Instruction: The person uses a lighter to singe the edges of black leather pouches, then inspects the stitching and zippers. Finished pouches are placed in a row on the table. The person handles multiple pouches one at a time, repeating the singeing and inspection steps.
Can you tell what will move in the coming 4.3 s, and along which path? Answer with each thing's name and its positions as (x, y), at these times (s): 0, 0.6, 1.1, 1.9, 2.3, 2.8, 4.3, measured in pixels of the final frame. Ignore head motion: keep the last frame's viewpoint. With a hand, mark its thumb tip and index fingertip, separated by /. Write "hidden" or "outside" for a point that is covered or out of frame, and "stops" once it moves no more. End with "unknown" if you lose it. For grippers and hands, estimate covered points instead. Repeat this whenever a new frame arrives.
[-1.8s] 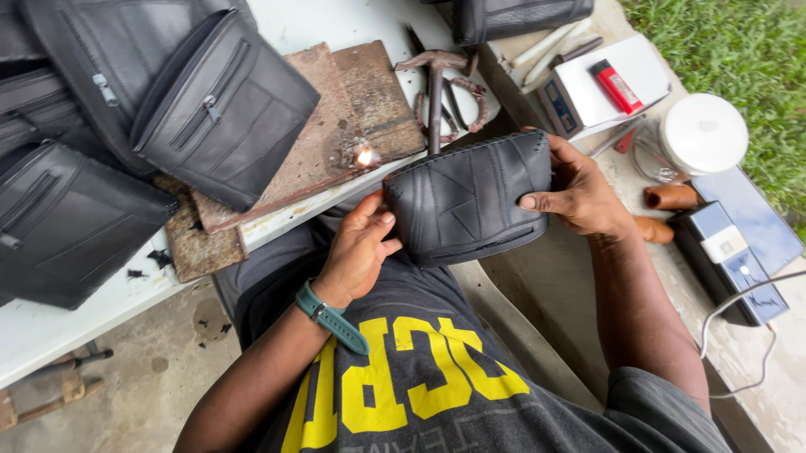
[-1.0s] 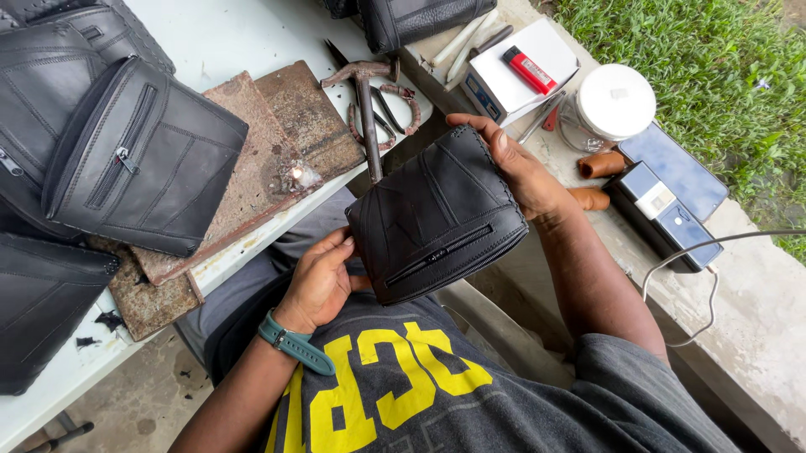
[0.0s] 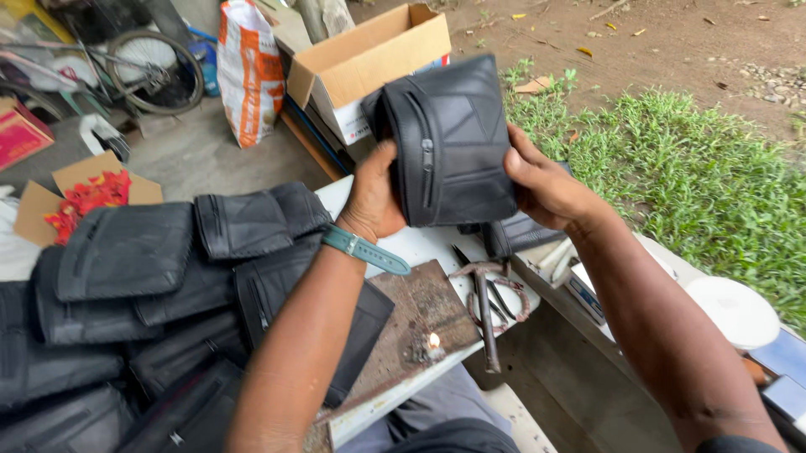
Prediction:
black leather zip pouch: (447, 145) (385, 136) (365, 162) (367, 170) stops
black leather pouch with red lining: (364, 330) (364, 330) (364, 330) (364, 330) (364, 330) (345, 304) outside
left hand: (389, 130)/(431, 131) (368, 154)/(368, 137) (358, 165)/(358, 163) (349, 157)/(346, 140) (335, 161)/(321, 157) (317, 306)/(304, 300) outside
right hand: (489, 177)/(493, 123) (466, 170)/(500, 108) (554, 194)/(584, 148) (561, 222)/(581, 187) (541, 213)/(556, 181) (557, 227)/(564, 202) outside

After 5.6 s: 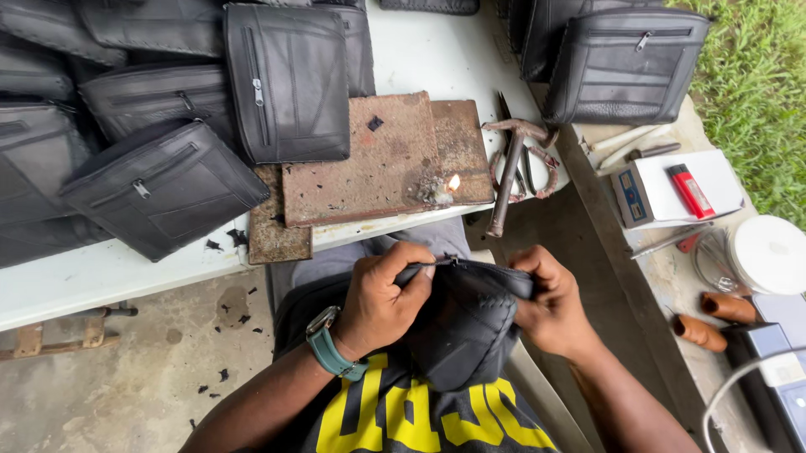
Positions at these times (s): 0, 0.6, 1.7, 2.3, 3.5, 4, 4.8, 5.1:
black leather pouch with red lining: (466, 321) (476, 295) (502, 331) (491, 289) (484, 259) stops
left hand: (433, 271)/(432, 262) (438, 265)/(447, 250) (469, 288)/(485, 277) (450, 249)/(454, 237) (445, 220)/(449, 211) (441, 231)/(445, 219) (444, 224)/(444, 214) (442, 220)/(444, 212)
right hand: (497, 295)/(516, 283) (481, 261)/(504, 254) (510, 284)/(492, 265) (507, 267)/(497, 232) (492, 224)/(511, 221) (486, 230)/(507, 225) (492, 227)/(512, 225) (490, 224)/(509, 221)

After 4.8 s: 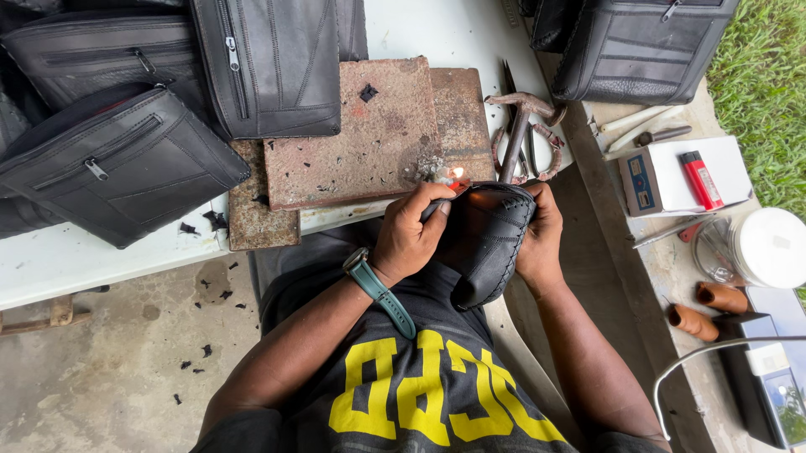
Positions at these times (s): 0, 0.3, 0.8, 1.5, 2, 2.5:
black leather pouch with red lining: (489, 243) (484, 241) (488, 244) (491, 238) (498, 284) (486, 293)
left hand: (447, 206)/(449, 195) (445, 201)/(448, 193) (444, 205)/(446, 196) (444, 202)/(446, 192) (463, 267)/(469, 224) (449, 274)/(462, 216)
right hand: (494, 208)/(516, 206) (493, 204)/(513, 202) (492, 203)/(515, 201) (496, 201)/(515, 196) (516, 249)/(545, 247) (504, 263)/(533, 257)

